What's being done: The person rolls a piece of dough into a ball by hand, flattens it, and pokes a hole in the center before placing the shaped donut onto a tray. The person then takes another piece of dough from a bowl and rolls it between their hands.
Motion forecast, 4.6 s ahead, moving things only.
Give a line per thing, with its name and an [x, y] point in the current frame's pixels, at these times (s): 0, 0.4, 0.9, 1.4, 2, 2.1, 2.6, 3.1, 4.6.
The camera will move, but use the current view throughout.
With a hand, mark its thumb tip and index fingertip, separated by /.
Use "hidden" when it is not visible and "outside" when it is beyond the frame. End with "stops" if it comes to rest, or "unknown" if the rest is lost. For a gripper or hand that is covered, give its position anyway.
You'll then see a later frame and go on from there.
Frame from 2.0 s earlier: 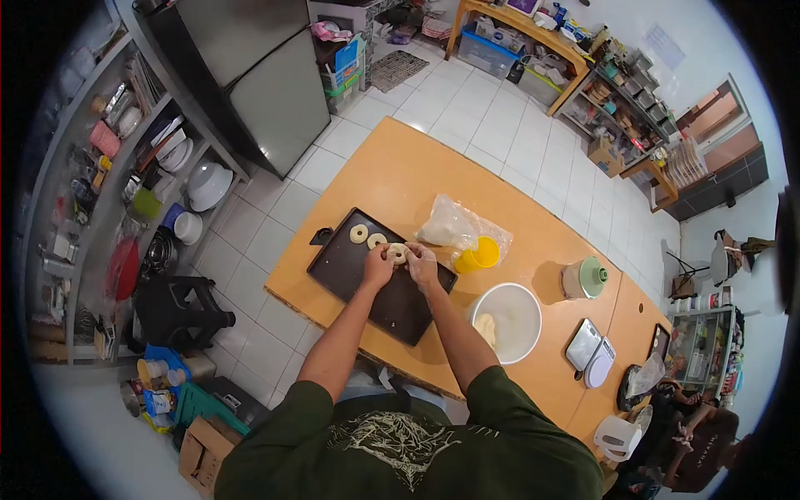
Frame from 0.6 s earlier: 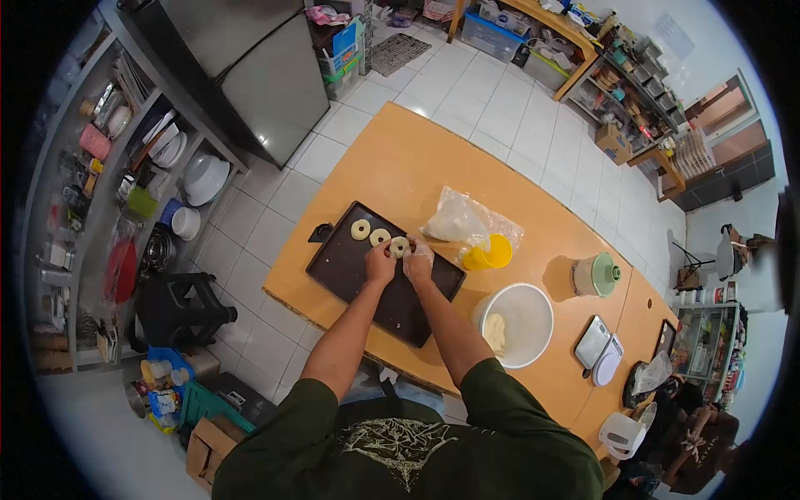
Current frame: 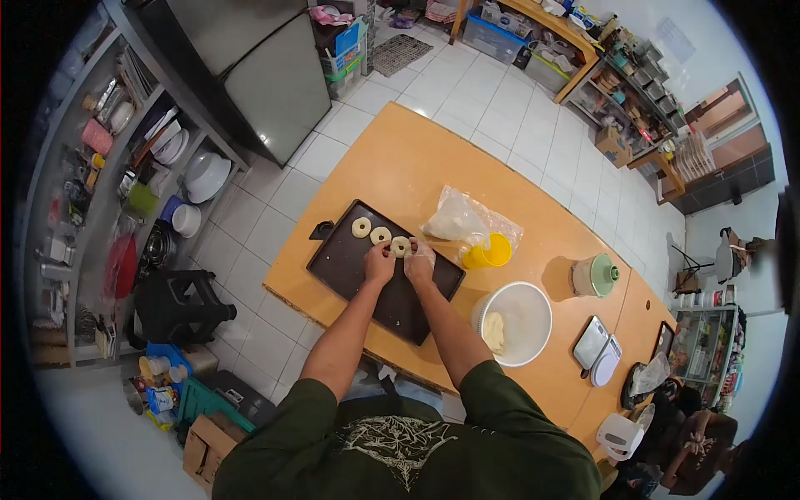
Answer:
large dough lump: [494, 331] [494, 331] [494, 331] [494, 331] [494, 331] [494, 331] [485, 332] [483, 334] [496, 310]
left hand: [392, 249]/[388, 238] [387, 248]/[384, 238] [422, 270]/[426, 264] [490, 291]/[496, 290] [512, 322]/[515, 315] [513, 322]/[517, 313] [489, 301]/[484, 292] [490, 303]/[486, 297] [493, 308]/[490, 303]
right hand: [408, 242]/[410, 234] [408, 251]/[418, 237] [460, 268]/[454, 262] [531, 301]/[522, 295] [511, 321]/[514, 313] [488, 317]/[490, 307] [487, 308]/[499, 301] [478, 331]/[489, 313] [492, 315]/[510, 301]

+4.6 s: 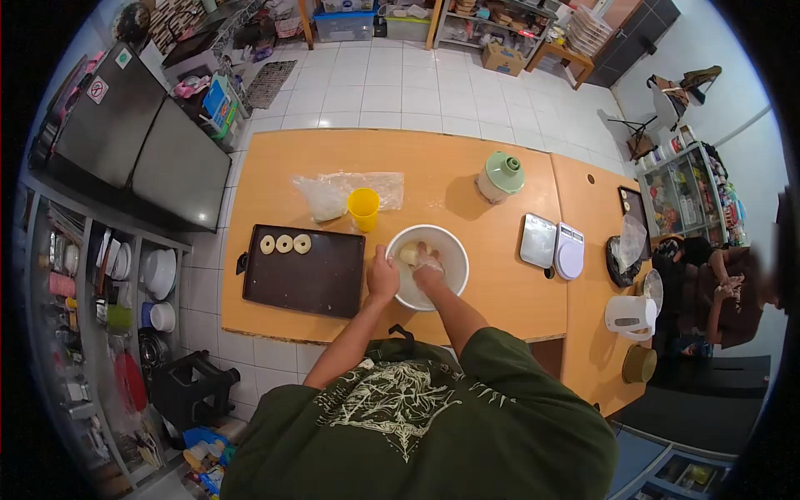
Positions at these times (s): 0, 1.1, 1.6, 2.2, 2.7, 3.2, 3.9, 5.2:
large dough lump: [410, 255] [412, 256] [409, 256] [407, 256] [409, 260] [409, 263] hidden [418, 273]
left hand: [391, 254]/[386, 251] [392, 254]/[386, 248] [389, 252]/[383, 247] [389, 252]/[382, 247] [389, 252]/[382, 248] [403, 259]/[399, 244] [420, 275]/[426, 262] [431, 259]/[434, 244]
right hand: [411, 262]/[422, 241] [422, 274]/[424, 270] [422, 271]/[424, 273] [411, 270]/[419, 271] [417, 256]/[417, 251] [413, 277]/[422, 258] [423, 262]/[423, 264] [446, 250]/[440, 250]

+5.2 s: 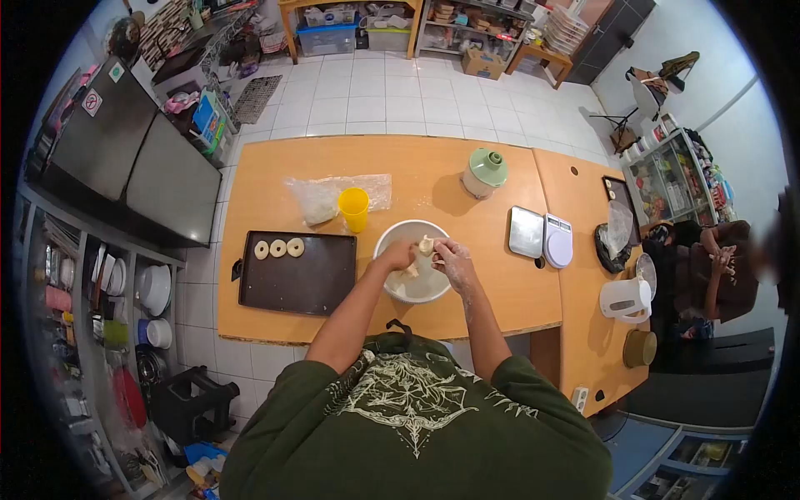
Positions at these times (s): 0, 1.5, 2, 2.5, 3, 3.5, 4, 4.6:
large dough lump: [410, 269] hidden [393, 260] stops
left hand: [422, 254]/[424, 240] [381, 202]/[405, 188] [405, 226]/[410, 196] [411, 214]/[411, 194] [396, 202]/[408, 175] [439, 249]/[437, 208] [420, 225]/[411, 203] [425, 230]/[427, 213]
right hand: [435, 240]/[430, 241] [422, 213]/[419, 190] [443, 203]/[428, 191] [436, 228]/[430, 198] [434, 247]/[428, 200] [438, 224]/[434, 204] [443, 229]/[425, 213] [446, 226]/[428, 225]

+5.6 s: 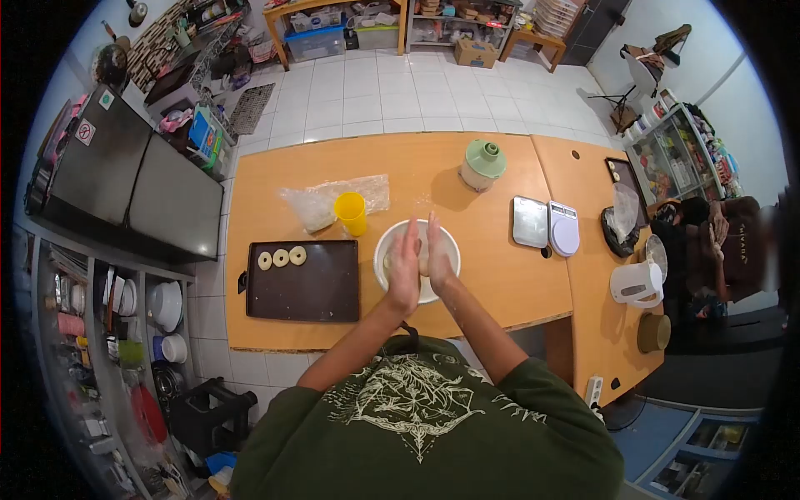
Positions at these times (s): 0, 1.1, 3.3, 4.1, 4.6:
small dough piece: [424, 262] [409, 262] hidden [407, 265] [407, 262]
left hand: [391, 235]/[410, 219] [369, 228]/[387, 193] [367, 227]/[400, 213] [387, 232]/[396, 211] [381, 234]/[404, 215]
right hand: [436, 218]/[414, 222] [427, 227]/[408, 199] [375, 253]/[381, 214] [424, 236]/[400, 225] [410, 229]/[401, 215]

